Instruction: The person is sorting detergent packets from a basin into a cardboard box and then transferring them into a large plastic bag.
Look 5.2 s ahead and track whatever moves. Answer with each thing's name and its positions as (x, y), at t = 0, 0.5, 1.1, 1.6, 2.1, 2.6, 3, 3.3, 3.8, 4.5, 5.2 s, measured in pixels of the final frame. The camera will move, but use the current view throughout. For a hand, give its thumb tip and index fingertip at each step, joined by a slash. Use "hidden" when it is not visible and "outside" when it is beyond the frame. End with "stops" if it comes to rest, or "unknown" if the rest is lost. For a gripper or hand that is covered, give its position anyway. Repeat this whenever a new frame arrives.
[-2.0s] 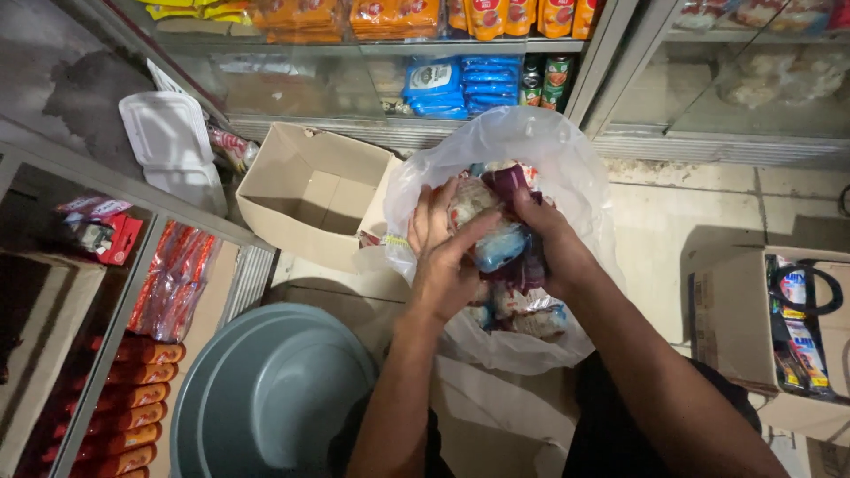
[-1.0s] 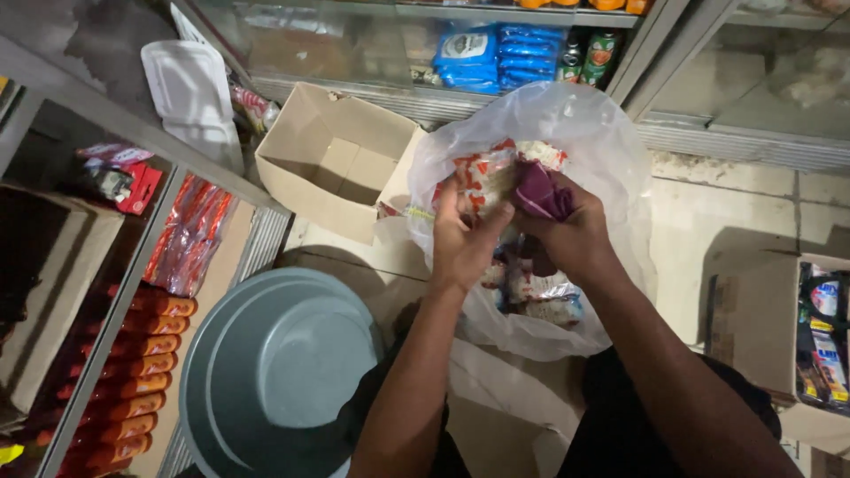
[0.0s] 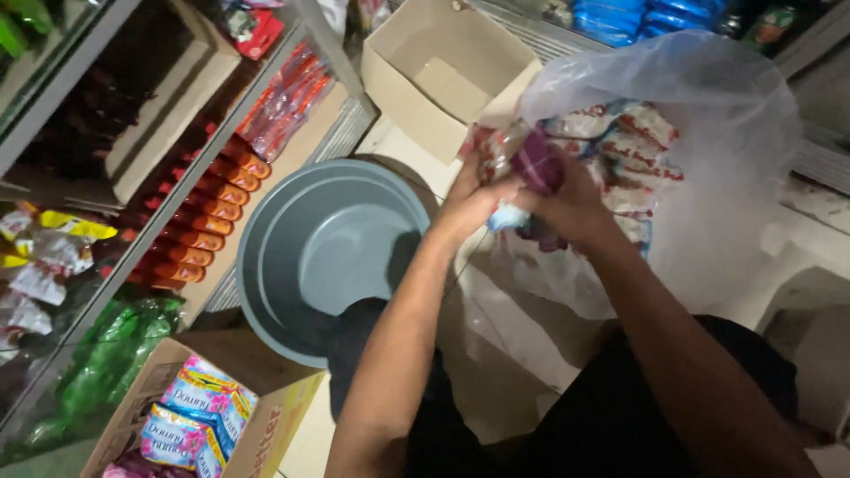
purple checked cloth: (537, 167) (401, 258) (396, 263) (460, 230) (459, 255) (480, 242) (531, 243) (597, 185) (587, 211) (593, 228) (656, 190)
red, white and blue packet: (497, 173) (379, 271) (390, 281) (448, 241) (471, 248) (457, 213) stops
grey-blue plastic basin: (337, 262) (337, 262) (337, 262) (337, 262) (337, 262) (337, 262) (390, 226) (388, 208) stops
left hand: (534, 168)/(510, 135) (397, 261)/(387, 253) (410, 269)/(402, 272) (467, 227)/(457, 226) (496, 255)/(488, 250) (512, 310)/(498, 278) (468, 280)/(466, 278) (449, 279)/(457, 254) (558, 245)/(572, 213) (572, 223)/(568, 202) (593, 190)/(577, 171)
right hand: (502, 204)/(523, 169) (390, 276)/(395, 252) (390, 274)/(399, 267) (458, 247)/(470, 234) (472, 265)/(461, 238) (482, 258)/(473, 228) (527, 249)/(519, 207) (587, 206)/(592, 161) (587, 224)/(590, 197) (607, 250)/(597, 227) (677, 214)/(666, 186)

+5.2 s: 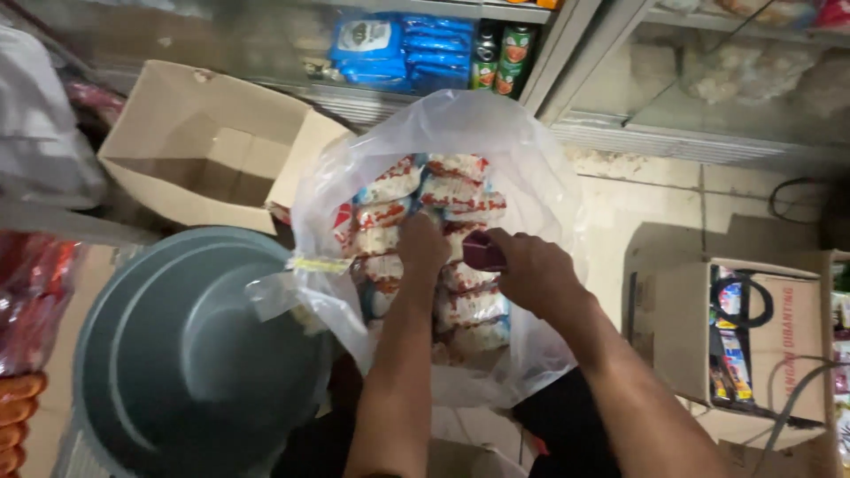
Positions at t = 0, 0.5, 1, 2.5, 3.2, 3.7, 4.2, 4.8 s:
purple checked cloth: (483, 251) (503, 232) (481, 220) (442, 275) (428, 306) (458, 289) (450, 283) (462, 285)
red, white and blue packet: (430, 231) (433, 228) (426, 273) (424, 316) (408, 284) (411, 281) (399, 290) (411, 315)
left hand: (442, 234)/(420, 220) (422, 243)/(415, 240) (420, 265)/(417, 263) (426, 275)/(431, 239) (423, 288)/(440, 257) (432, 323)/(395, 230) (424, 329)/(386, 246) (419, 360)/(411, 291)
right hand: (510, 272)/(491, 241) (510, 257)/(503, 226) (464, 228)/(475, 196) (435, 256)/(435, 204) (424, 292)/(435, 223) (428, 253)/(444, 211) (423, 264)/(423, 216) (457, 272)/(434, 233)

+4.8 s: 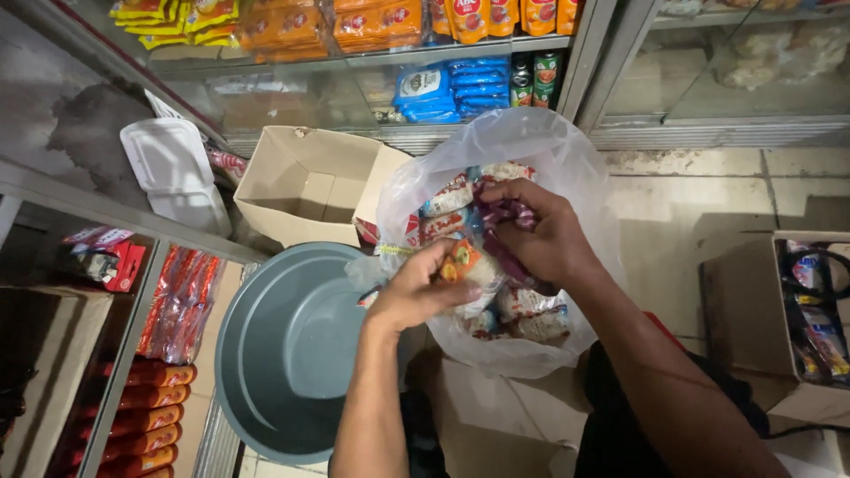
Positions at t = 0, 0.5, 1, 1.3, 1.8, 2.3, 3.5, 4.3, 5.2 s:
purple checked cloth: (506, 234) (470, 259) (481, 226) (456, 248) (474, 276) (471, 272) (463, 273) (500, 211) (473, 244)
red, white and blue packet: (469, 268) (465, 283) (459, 259) (423, 218) (429, 215) (438, 231) (400, 225) (431, 227) (428, 209)
left hand: (477, 297)/(467, 252) (502, 307)/(475, 269) (467, 242)/(457, 217) (420, 214)/(410, 202) (425, 228)/(404, 199) (479, 258)/(430, 205) (408, 218)/(380, 212) (395, 225)/(394, 227) (464, 249)/(420, 204)
right hand: (501, 226)/(480, 194) (451, 245)/(446, 212) (475, 199)/(477, 171) (451, 249)/(455, 199) (458, 237)/(458, 204) (464, 219)/(453, 193) (438, 252)/(443, 205) (470, 212)/(503, 154) (454, 233)/(457, 187)

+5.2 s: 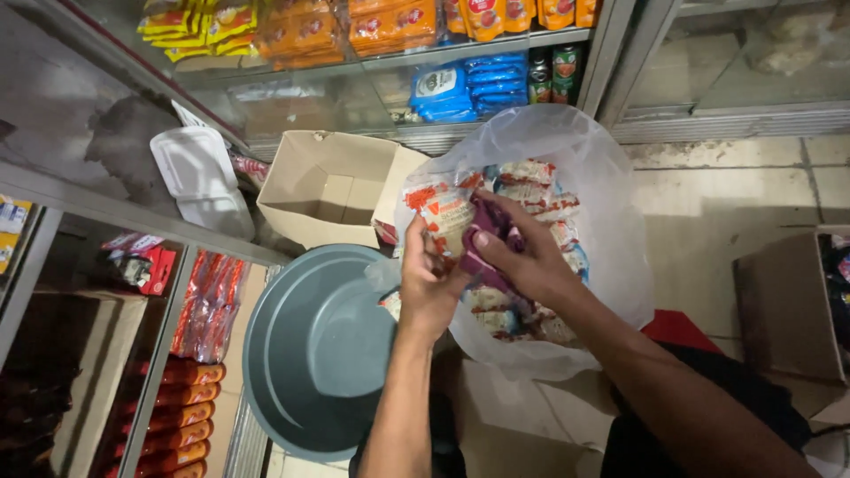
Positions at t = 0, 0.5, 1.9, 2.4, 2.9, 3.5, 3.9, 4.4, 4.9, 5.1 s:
purple checked cloth: (491, 247) (486, 242) (453, 302) (413, 326) (400, 351) (331, 354) (332, 387) (374, 379) (387, 375) (387, 375)
red, white and blue packet: (445, 212) (427, 220) (389, 288) (350, 323) (341, 342) (286, 333) (298, 355) (406, 352) (402, 357) (401, 357)
left hand: (483, 252)/(437, 208) (442, 242)/(430, 241) (402, 306)/(375, 261) (374, 341)/(342, 294) (370, 367)/(335, 319) (302, 335)/(305, 318) (296, 338)/(309, 346) (414, 391)/(409, 377) (414, 369)/(414, 361) (402, 339)/(409, 338)
right hand: (472, 236)/(475, 190) (478, 237)/(473, 201) (442, 290)/(429, 257) (401, 320)/(388, 286) (382, 348)/(374, 312) (326, 351)/(324, 310) (332, 400)/(313, 384) (377, 385)/(363, 373) (382, 375)/(373, 356) (387, 373)/(367, 353)

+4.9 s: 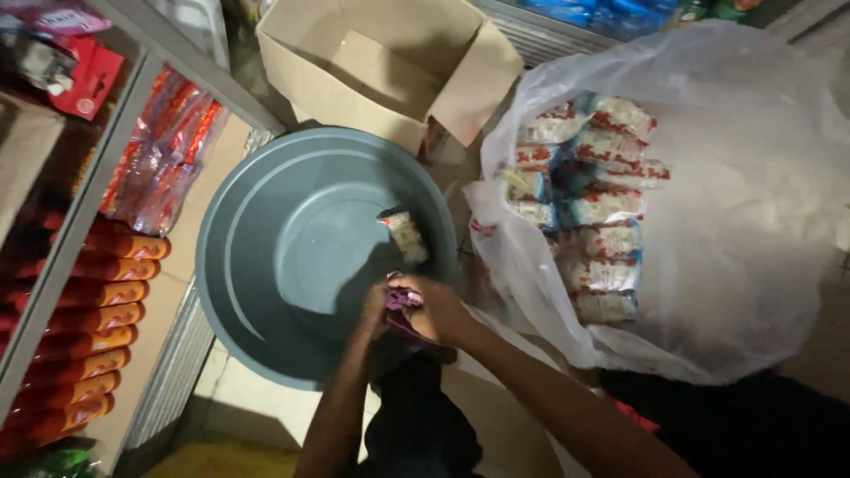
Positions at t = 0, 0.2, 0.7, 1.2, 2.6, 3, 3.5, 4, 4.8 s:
purple checked cloth: (404, 308) (426, 317) (659, 232) (735, 202) (738, 152) (752, 113) (692, 188) (699, 131) (660, 276)
large translucent plastic bag of packets: (657, 206) (657, 206) (657, 206) (657, 206) (635, 206) (591, 224) (575, 219) (592, 202) (616, 211)
left hand: (404, 296)/(405, 288) (414, 267)/(419, 267) (590, 233)/(589, 221) (608, 268)/(604, 252) (514, 164)/(506, 118) (486, 151)/(478, 146) (444, 124)/(453, 127) (483, 145)/(457, 143) (520, 311)/(522, 313)
right hand: (399, 307)/(390, 282) (425, 314)/(407, 285) (655, 230)/(651, 177) (731, 205)/(730, 155) (717, 175)/(719, 151) (696, 146)/(772, 86) (671, 150)/(656, 156) (618, 164)/(659, 124) (682, 161)/(740, 202)

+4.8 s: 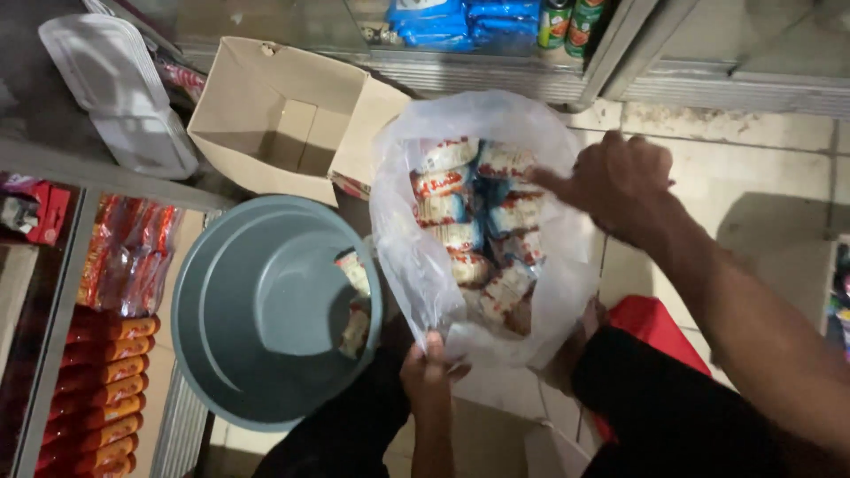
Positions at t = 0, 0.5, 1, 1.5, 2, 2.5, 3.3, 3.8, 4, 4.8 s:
purple checked cloth: (570, 277) (574, 355) (596, 328) (578, 340) (599, 319) (635, 229) (624, 129) (586, 146) (567, 143) (558, 152)
large translucent plastic bag of packets: (483, 232) (488, 253) (484, 245) (495, 242) (495, 249) (504, 225) (520, 187) (500, 203) (499, 197) (505, 203)
left hand: (431, 337)/(442, 337) (413, 352)/(429, 332) (424, 336)/(406, 337) (474, 351)/(472, 343) (422, 340)/(428, 326) (489, 191)/(483, 146) (461, 102)/(447, 89) (455, 152)/(449, 143) (441, 123)/(445, 129) (440, 183)/(420, 168)
right hand: (525, 177)/(600, 200) (575, 313)/(568, 314) (639, 314)/(647, 315) (590, 298)/(581, 293) (618, 288)/(609, 286) (605, 184)/(598, 176) (616, 136)/(615, 124) (510, 159)/(522, 137) (497, 156)/(502, 137) (562, 120)/(556, 126)

